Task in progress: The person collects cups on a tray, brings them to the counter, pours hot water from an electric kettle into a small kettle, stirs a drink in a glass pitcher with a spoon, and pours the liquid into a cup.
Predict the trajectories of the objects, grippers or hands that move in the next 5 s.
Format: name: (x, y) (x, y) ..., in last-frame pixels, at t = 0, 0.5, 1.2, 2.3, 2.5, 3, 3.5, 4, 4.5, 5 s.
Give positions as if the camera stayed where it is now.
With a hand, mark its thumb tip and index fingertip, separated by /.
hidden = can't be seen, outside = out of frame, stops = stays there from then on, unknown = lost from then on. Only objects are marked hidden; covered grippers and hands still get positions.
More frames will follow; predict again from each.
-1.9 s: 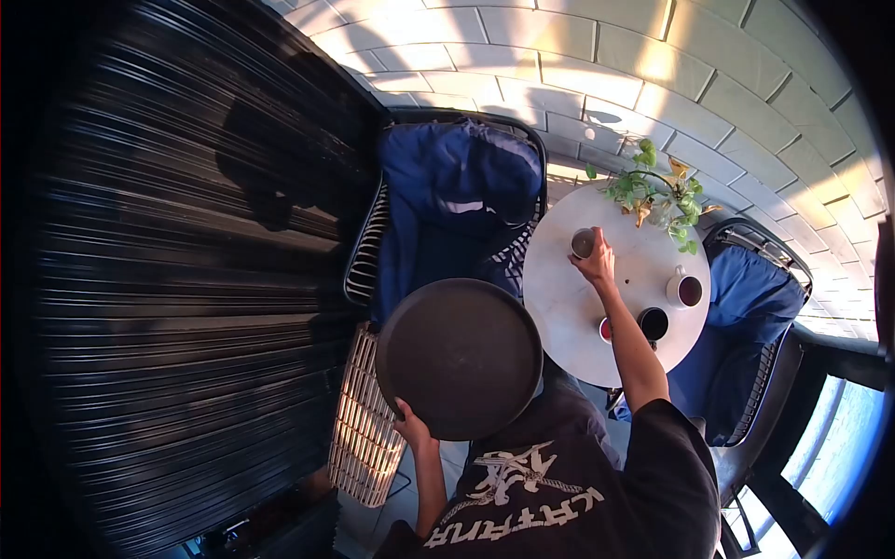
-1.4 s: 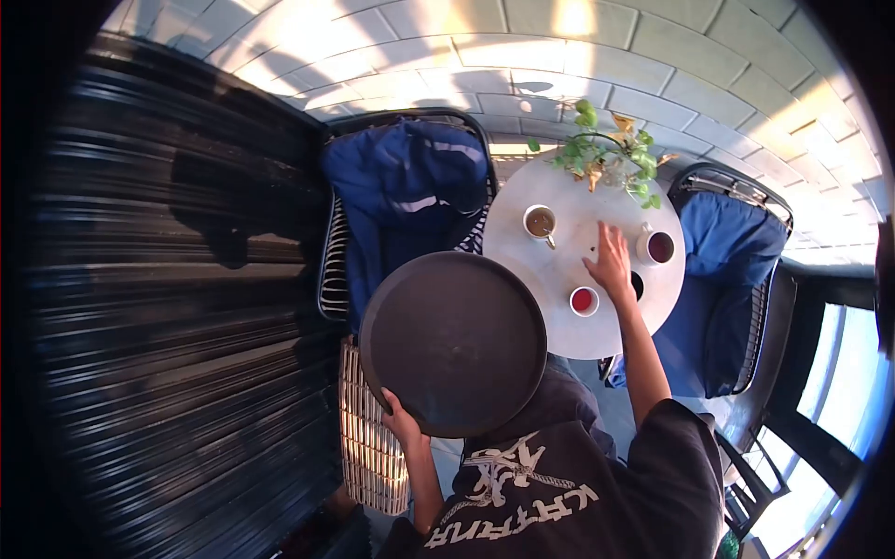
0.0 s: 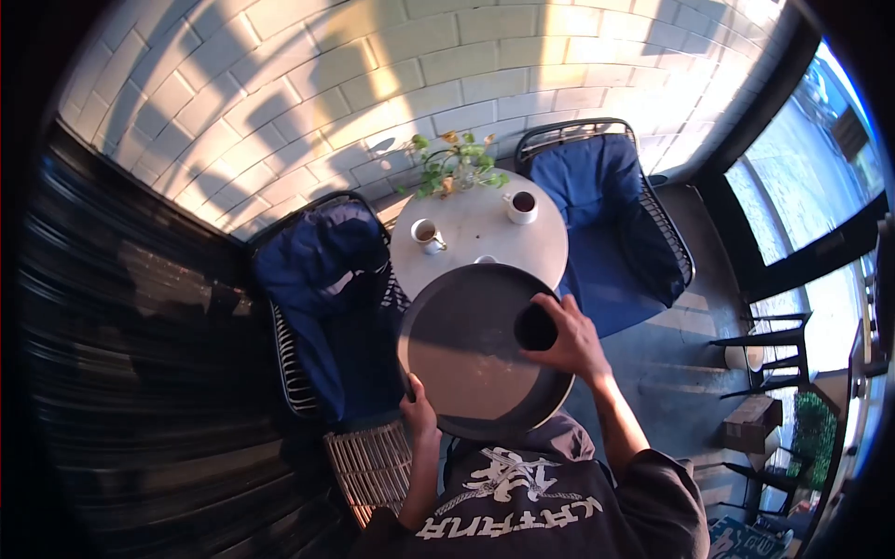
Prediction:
round dark serving tray: (485, 351) (652, 380) (768, 429) (778, 349) (767, 355) (749, 389) (746, 392) (748, 386) (781, 372) (785, 459)
black mug with wooden handle: (536, 327) (667, 389) (765, 436) (802, 386) (785, 377) (763, 371) (768, 369) (773, 368) (797, 388) (794, 459)
left hand: (409, 378)/(419, 378) (594, 358)/(593, 379) (765, 390)/(754, 405) (775, 339)/(766, 345) (767, 352)/(755, 357) (741, 377)/(735, 386) (738, 382)/(733, 391) (738, 373)/(734, 382) (777, 344)/(770, 353) (800, 420)/(792, 425)
right hand: (530, 353)/(540, 298) (658, 409)/(691, 372) (766, 454)/(761, 456) (806, 393)/(804, 397) (789, 384)/(787, 388) (763, 370)/(761, 374) (770, 361)/(770, 365) (774, 368)/(771, 371) (800, 396)/(797, 396) (794, 468)/(791, 466)

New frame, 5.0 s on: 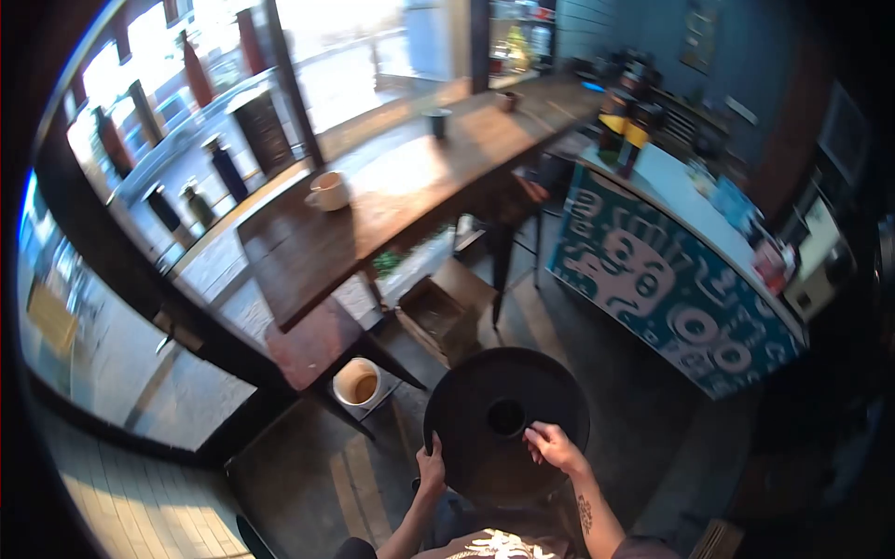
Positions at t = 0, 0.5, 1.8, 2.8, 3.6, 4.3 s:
round dark serving tray: (506, 426) (686, 459) (822, 405) (844, 347) (833, 303) (813, 253)
black mug with wooden handle: (506, 418) (669, 449) (813, 412) (840, 355) (828, 306) (811, 255)
left hand: (433, 433)/(447, 440) (617, 449)/(619, 459) (807, 376)/(802, 382) (833, 330)/(830, 338) (821, 297)/(821, 304) (806, 250)/(806, 257)
right hand: (527, 433)/(526, 443) (713, 465)/(712, 466) (820, 444)/(814, 450) (848, 374)/(844, 378) (836, 310)/(833, 316) (817, 256)/(815, 260)

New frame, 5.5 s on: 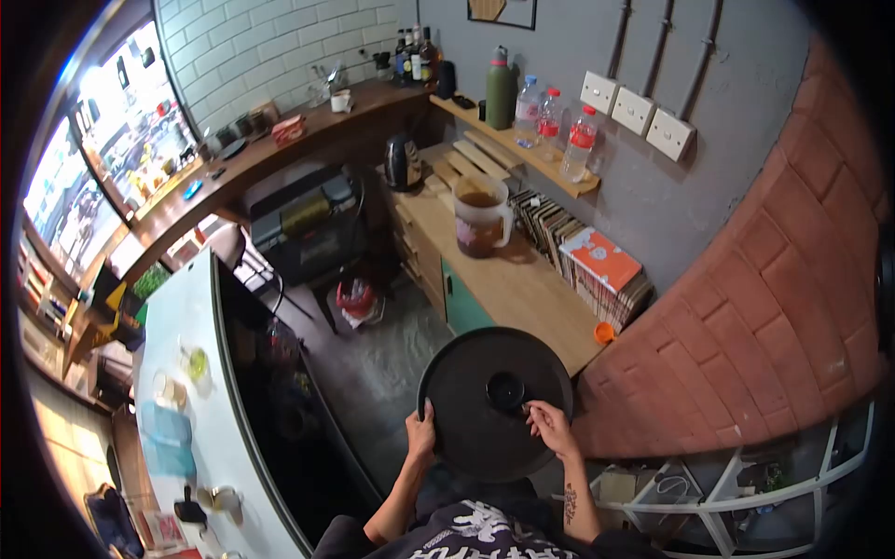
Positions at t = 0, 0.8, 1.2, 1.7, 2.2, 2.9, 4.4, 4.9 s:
round dark serving tray: (495, 402) (530, 316) (522, 312) (522, 312) (522, 312) hidden hidden hidden
black mug with wooden handle: (506, 391) (535, 320) (530, 294) (362, 350) (285, 546) outside stops
small black gooseneck kettle: (189, 510) (189, 510) (189, 510) (189, 510) (189, 510) (189, 510) (188, 507) (191, 484)
left hand: (426, 397)/(437, 404) (480, 319)/(487, 332) (479, 327)/(471, 333) (345, 407)/(359, 409) (298, 550)/(263, 558) outside (219, 556)/outside (220, 556)/outside
right hand: (531, 409)/(524, 405) (544, 328)/(539, 335) (537, 302)/(533, 309) (380, 346)/(386, 356) (282, 533)/(296, 536) (270, 554)/(282, 556) (190, 491)/(191, 487) (201, 474)/(202, 470)

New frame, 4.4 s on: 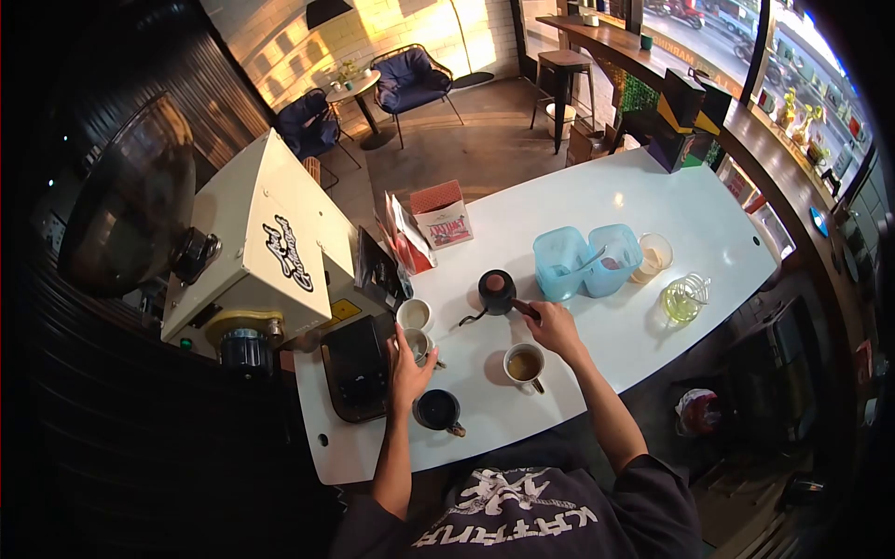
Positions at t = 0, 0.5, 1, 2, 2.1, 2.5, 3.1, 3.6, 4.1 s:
small black gooseneck kettle: (496, 292) (534, 310) (589, 333) (624, 339) stops
translucent turquoise plastic container: (561, 263) (561, 263) (561, 263) (565, 257) (565, 248) (567, 214) (583, 194) stops
translucent blue plastic container: (610, 260) (610, 260) (610, 260) (599, 260) (597, 255) (598, 222) (612, 199) (619, 202) (621, 205)
left hand: (436, 352)/(394, 323) (436, 354)/(399, 319) (445, 328)/(419, 290) (563, 274)/(575, 212) (561, 265)/(572, 205) (568, 227)/(569, 173) (588, 204)/(580, 155) (519, 234)/(513, 192) (428, 352)/(384, 327)
right hand: (527, 317)/(532, 316) (557, 349)/(561, 347) (601, 376)/(608, 377) (614, 281)/(612, 220) (610, 277)/(610, 217) (607, 239)/(627, 193) (616, 208)/(648, 181) (605, 207)/(631, 183) (444, 321)/(413, 295)

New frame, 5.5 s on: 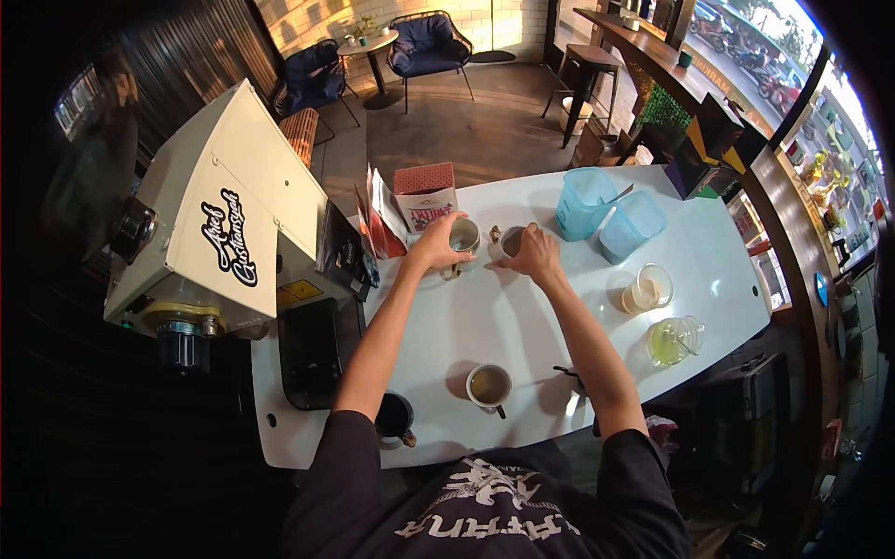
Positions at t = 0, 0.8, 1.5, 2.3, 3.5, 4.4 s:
black mug with wooden handle: (393, 415) (393, 415) (398, 348) (381, 307) stops
white gold-handled mug of tea: (488, 386) (488, 386) (488, 386) (488, 386) (499, 395) outside
small black gooseneck kettle: (582, 380) (582, 380) (590, 382) (602, 376) (600, 368) (600, 368)
left hand: (472, 260)/(464, 214) (413, 412)/(400, 344) (415, 350)/(410, 326) (451, 345)/(452, 324) (518, 415)/(515, 380) outside
right hand: (495, 270)/(527, 241) (537, 342)/(550, 315) (573, 384)/(581, 371) (600, 412)/(637, 369) (598, 417)/(648, 390) outside

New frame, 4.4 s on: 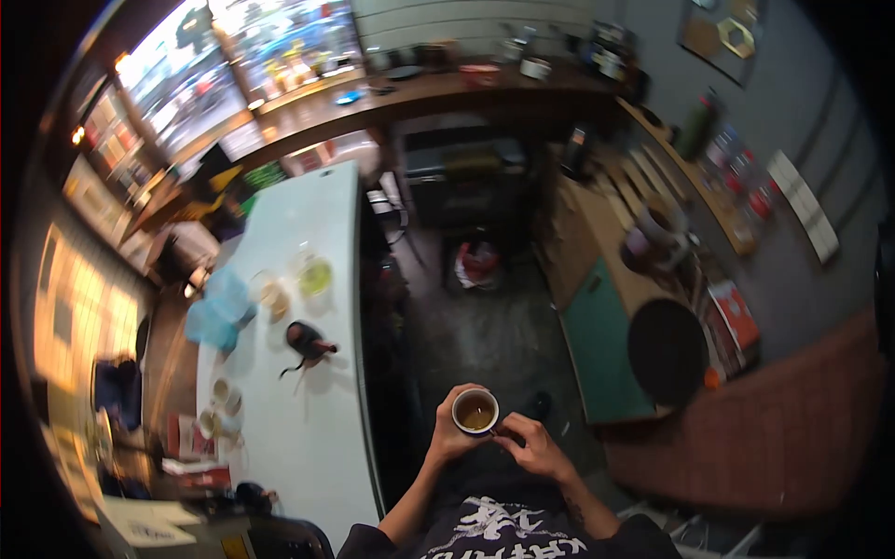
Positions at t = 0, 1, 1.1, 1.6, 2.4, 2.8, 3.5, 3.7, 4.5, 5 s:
round dark serving tray: (667, 351) (667, 351) (667, 351) (667, 351) (665, 357) (649, 403) (586, 552) outside outside outside
white gold-handled mug of tea: (474, 411) (690, 346) (690, 342) (684, 335) (678, 342) (662, 389) (605, 548) outside outside outside
left hand: (499, 427)/(482, 389) (660, 310)/(670, 299) (653, 310)/(665, 301) (663, 305)/(673, 305) (665, 312)/(678, 309) (666, 353)/(673, 350) (642, 538)/(653, 546) outside outside unknown
right hand: (498, 439)/(500, 431) (683, 357)/(677, 359) (682, 352)/(676, 354) (675, 350)/(678, 354) (645, 405)/(641, 410) (612, 452)/(605, 450) outside outside outside outside

